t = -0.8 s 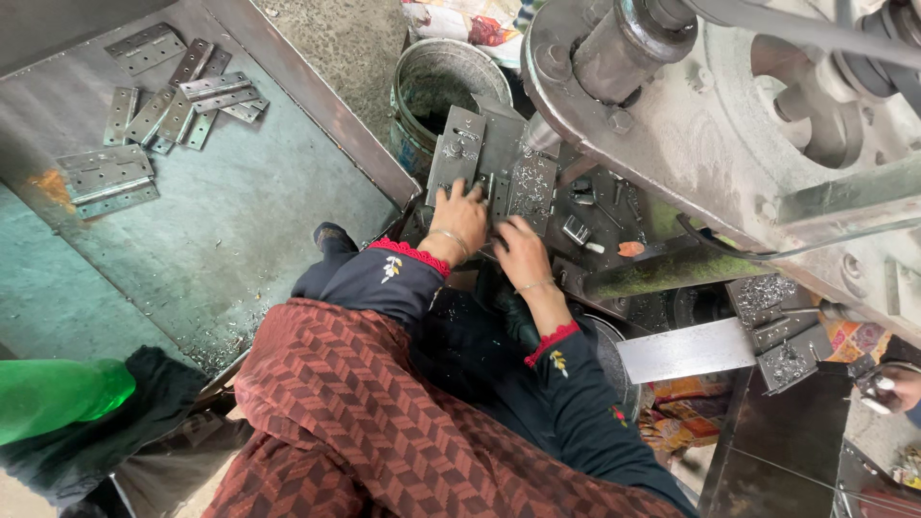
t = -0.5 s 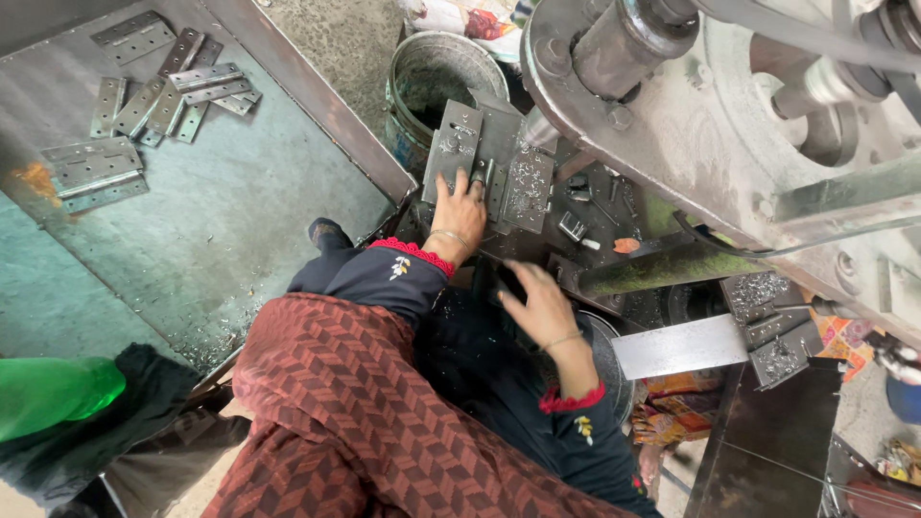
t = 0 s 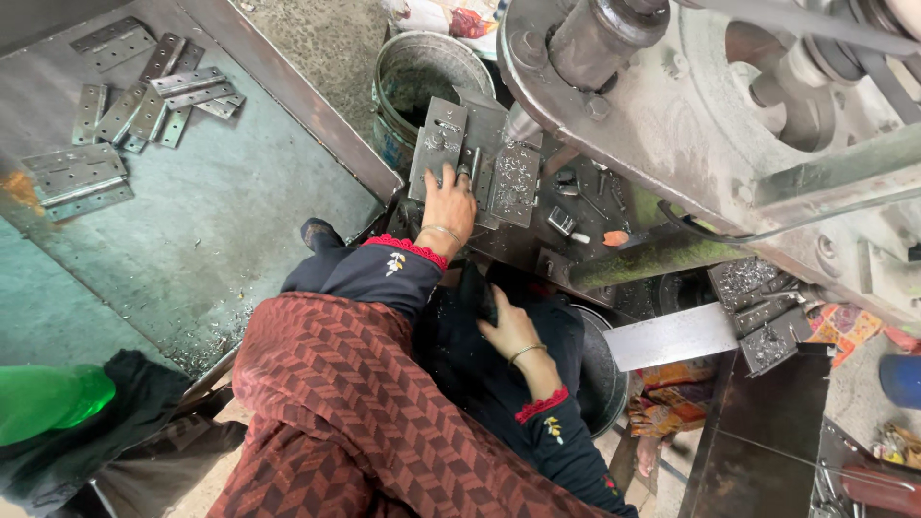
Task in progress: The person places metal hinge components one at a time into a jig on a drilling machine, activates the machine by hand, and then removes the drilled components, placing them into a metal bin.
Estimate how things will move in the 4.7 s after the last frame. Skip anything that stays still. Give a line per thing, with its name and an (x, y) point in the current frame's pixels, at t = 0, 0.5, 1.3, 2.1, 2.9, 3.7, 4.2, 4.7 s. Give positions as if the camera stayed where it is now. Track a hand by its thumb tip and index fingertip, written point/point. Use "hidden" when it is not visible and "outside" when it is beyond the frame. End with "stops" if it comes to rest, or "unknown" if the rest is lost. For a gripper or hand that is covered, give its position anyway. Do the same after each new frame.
steel butt hinge: (476, 173) (476, 173) (475, 153) (475, 143) stops
bunch of steel hinges: (161, 104) (161, 104) (161, 104) (161, 104) (161, 104) (187, 89) (272, 151) (298, 197)
steel butt hinge: (114, 43) (114, 43) (114, 43) (114, 43) (114, 43) (171, 41) (179, 158) (162, 175)
left hand: (469, 205)/(463, 194) (469, 206)/(464, 196) (468, 181)/(465, 173) (474, 182)/(468, 163) (220, 156)/(195, 138) (174, 66)/(141, 46) (278, 184)/(276, 163) (103, 159)/(98, 145)
right hand: (481, 323)/(494, 281) (477, 332)/(493, 293) (477, 326)/(491, 290) (470, 338)/(485, 301) (496, 308)/(501, 270) (517, 328)/(520, 288) (501, 316)/(508, 280) (497, 311)/(503, 276)

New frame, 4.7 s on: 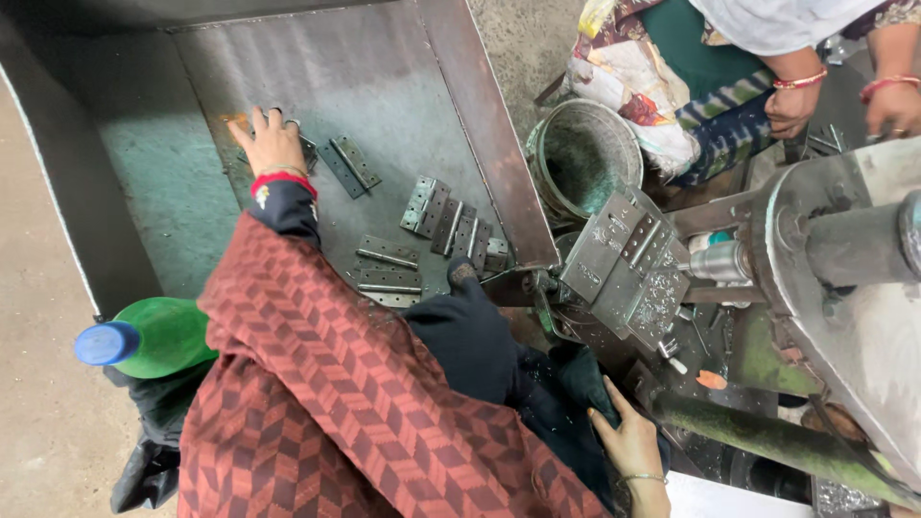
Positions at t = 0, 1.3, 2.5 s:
steel butt hinge: (643, 245) (643, 245) (617, 246)
steel butt hinge: (279, 151) (246, 189) (246, 189)
left hand: (292, 130)/(292, 116) (553, 243)/(557, 226) (588, 290)/(579, 278)
right hand: (592, 414)/(608, 379) (596, 432)/(616, 403) (572, 421)/(602, 385)

